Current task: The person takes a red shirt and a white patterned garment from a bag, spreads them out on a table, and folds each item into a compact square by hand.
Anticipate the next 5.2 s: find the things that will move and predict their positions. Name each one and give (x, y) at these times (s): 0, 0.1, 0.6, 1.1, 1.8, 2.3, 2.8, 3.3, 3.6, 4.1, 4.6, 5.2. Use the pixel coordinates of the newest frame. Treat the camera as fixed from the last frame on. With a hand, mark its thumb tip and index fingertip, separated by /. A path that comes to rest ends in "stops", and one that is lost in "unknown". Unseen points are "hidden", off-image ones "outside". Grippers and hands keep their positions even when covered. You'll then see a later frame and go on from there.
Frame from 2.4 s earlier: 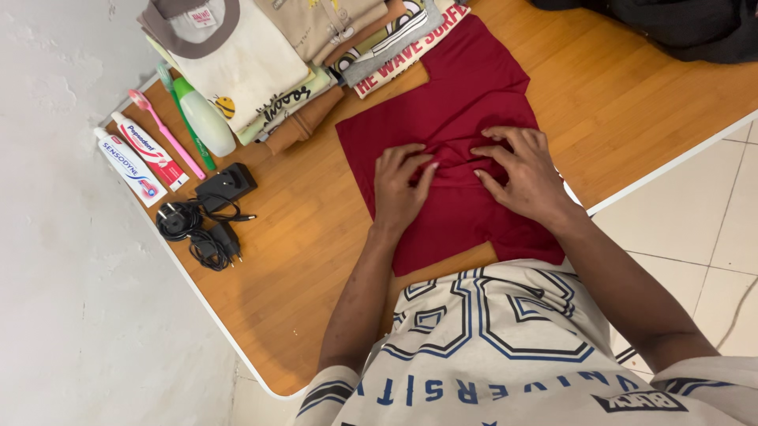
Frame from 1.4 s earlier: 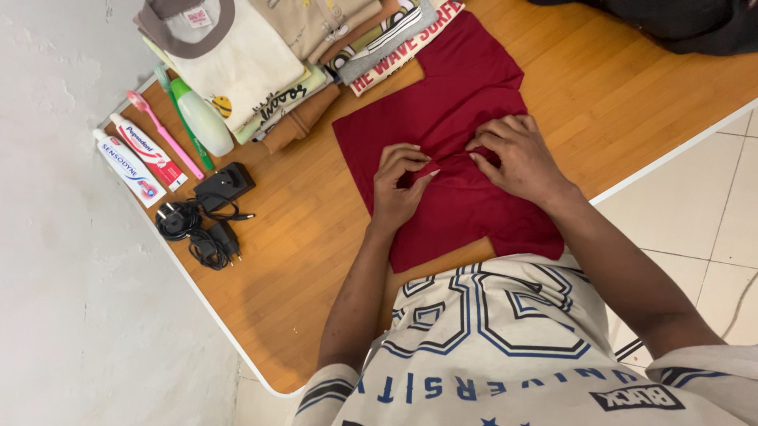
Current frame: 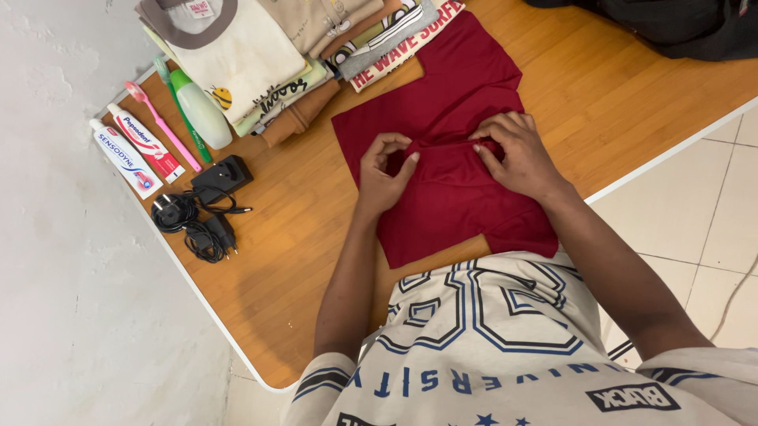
red shirt with car print: (448, 151) (448, 153) (446, 154) (450, 158) (446, 155) (443, 162) (449, 175) (443, 175) (444, 171) (437, 148) (436, 140) (434, 132)
left hand: (418, 157)/(411, 143) (413, 160)/(407, 144) (396, 164)/(403, 155) (358, 143)/(359, 128) (350, 141)/(344, 126) (360, 147)/(351, 138) (354, 182)/(360, 170) (440, 174)/(423, 129) (443, 175)/(434, 131) (424, 155)/(414, 108) (418, 219)/(419, 186) (390, 198)/(393, 192)
right hand: (478, 151)/(474, 140) (476, 153)/(473, 138) (472, 162)/(468, 141) (462, 78)/(457, 54) (460, 58)/(459, 30) (491, 65)/(481, 36) (510, 154)/(491, 137) (455, 161)/(451, 115) (443, 170)/(442, 118) (439, 145)/(439, 89) (497, 222)/(483, 186) (502, 149)/(493, 139)

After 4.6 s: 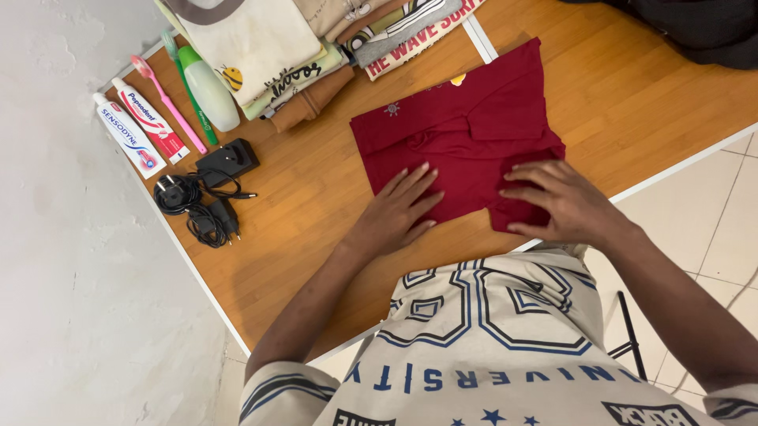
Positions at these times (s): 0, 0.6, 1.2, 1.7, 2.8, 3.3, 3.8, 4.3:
red shirt with car print: (458, 142) (460, 134) (465, 128) (467, 127) (463, 129) (456, 130) (444, 133) (437, 138)
left hand: (433, 221)/(438, 188) (409, 198)/(412, 191) (398, 162)/(397, 150) (415, 165)/(411, 146) (417, 196)/(421, 173) (377, 178)/(364, 173) (383, 188)/(368, 167) (372, 179)/(346, 152)
right hand: (513, 231)/(502, 193) (527, 157)/(519, 146) (514, 111)/(514, 105) (498, 90)/(505, 93) (480, 140)/(480, 92) (435, 136)/(409, 116) (371, 147)/(352, 141) (362, 132)/(350, 127)

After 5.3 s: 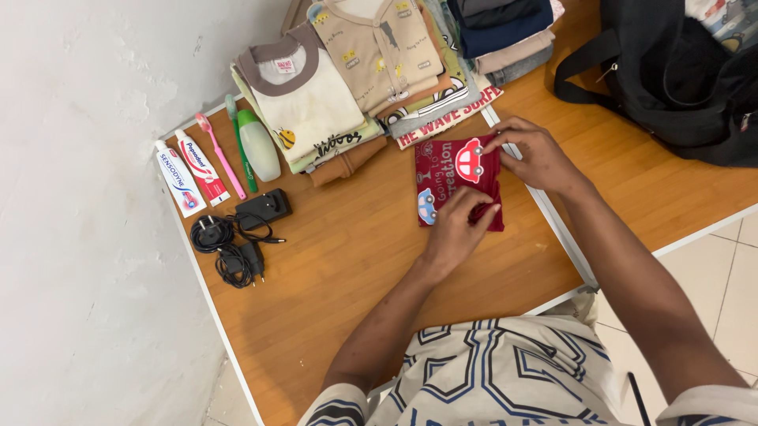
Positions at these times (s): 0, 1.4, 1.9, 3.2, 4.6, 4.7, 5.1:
red shirt with car print: (458, 183) (474, 184) (474, 189) (485, 202) (485, 159) (484, 170) (481, 201)
left hand: (498, 209)/(490, 200) (461, 215)/(454, 153) (453, 188)/(456, 158) (463, 191)/(453, 161) (449, 187)/(433, 155) (440, 185)/(444, 160) (463, 198)/(457, 174)
right hand: (500, 158)/(482, 149) (460, 190)/(467, 147) (472, 238)/(470, 198) (459, 223)/(458, 181) (501, 185)/(495, 171) (494, 210)/(489, 195) (494, 250)/(484, 242)

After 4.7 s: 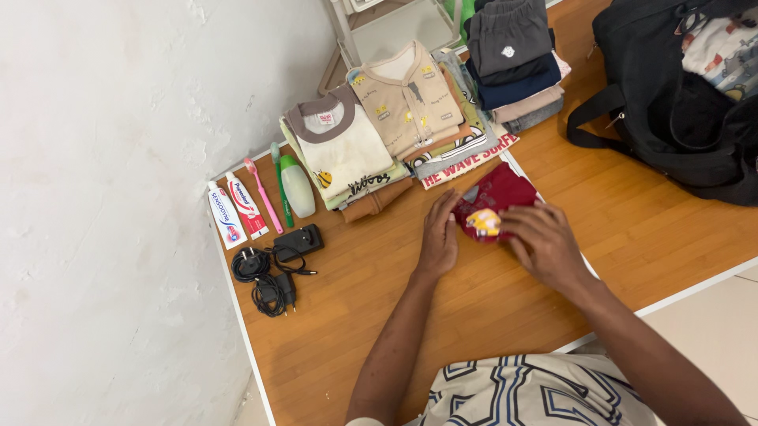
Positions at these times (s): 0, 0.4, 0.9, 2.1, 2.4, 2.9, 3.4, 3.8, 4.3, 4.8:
red shirt with car print: (495, 204) (494, 232) (512, 238) (511, 228) (511, 225) (505, 218) (472, 195) (374, 149) (312, 133) (311, 132)
left hand: (454, 216)/(458, 193) (476, 229)/(470, 207) (473, 229)/(471, 211) (471, 221)/(463, 189) (473, 221)/(460, 192) (469, 215)/(461, 200) (441, 205)/(430, 185) (340, 172)/(322, 160) (294, 162)/(274, 153) (294, 159)/(277, 150)
right hand: (506, 241)/(500, 227) (507, 280)/(497, 272) (551, 260)/(544, 254) (553, 228)/(553, 218) (543, 226)/(562, 212) (531, 227)/(536, 206) (496, 200)/(494, 173) (411, 155)/(400, 124) (344, 126)/(331, 97) (342, 122)/(333, 96)

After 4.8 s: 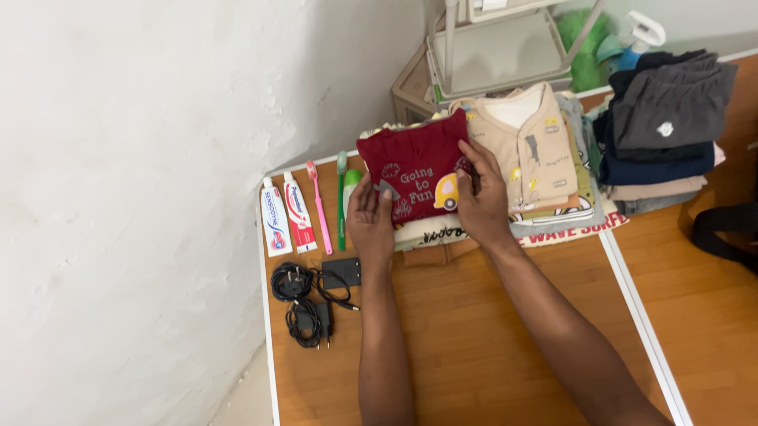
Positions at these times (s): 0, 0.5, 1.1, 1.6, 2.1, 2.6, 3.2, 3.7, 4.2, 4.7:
left hand: (389, 191)/(370, 173) (398, 197)/(367, 174) (424, 200)/(412, 170) (458, 212)/(445, 185) (525, 255)/(519, 225) (556, 284)/(549, 237) (631, 317)/(631, 262) (756, 348)/outside outside outside
right hand: (459, 172)/(459, 141) (457, 182)/(461, 145) (443, 195)/(449, 157) (477, 260)/(484, 203) (533, 286)/(538, 238) (583, 307)/(595, 261) (649, 328)/(670, 283) outside outside outside

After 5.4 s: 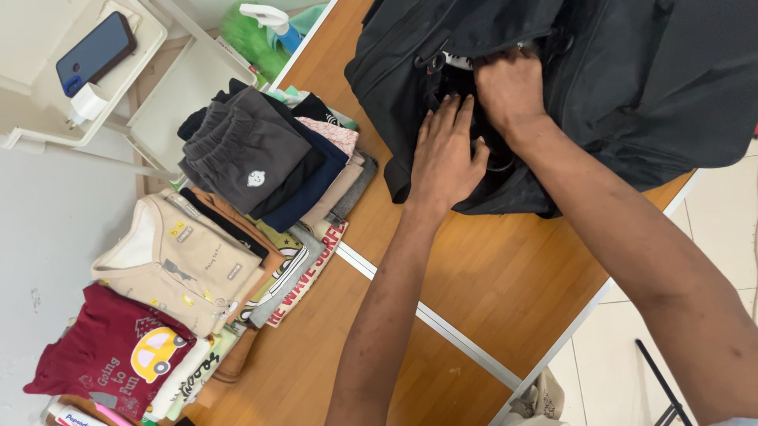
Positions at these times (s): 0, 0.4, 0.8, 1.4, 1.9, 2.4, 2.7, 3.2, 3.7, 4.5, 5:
white patterned pants: (480, 57) (503, 59) (515, 121) (484, 264) (378, 341) (360, 376) (367, 348) (365, 358) (357, 350) (366, 382) (370, 378)
left hand: (479, 140)/(465, 95) (484, 146)/(475, 84) (497, 167)/(494, 143) (451, 291)/(440, 277) (346, 326)/(312, 305) (384, 398)/(337, 359) (322, 376)/(313, 362) (307, 383)/(272, 371) (364, 373)/(338, 347) (335, 384)/(319, 364) (323, 373)/(319, 366)
right hand: (489, 77)/(491, 68) (501, 117)/(493, 108) (525, 166)/(522, 144) (506, 254)/(526, 238) (402, 327)/(403, 310) (391, 343)/(376, 321) (429, 282)/(422, 266) (427, 299)/(429, 245) (439, 326)/(418, 283) (445, 355)/(432, 331) (429, 327)/(414, 318)

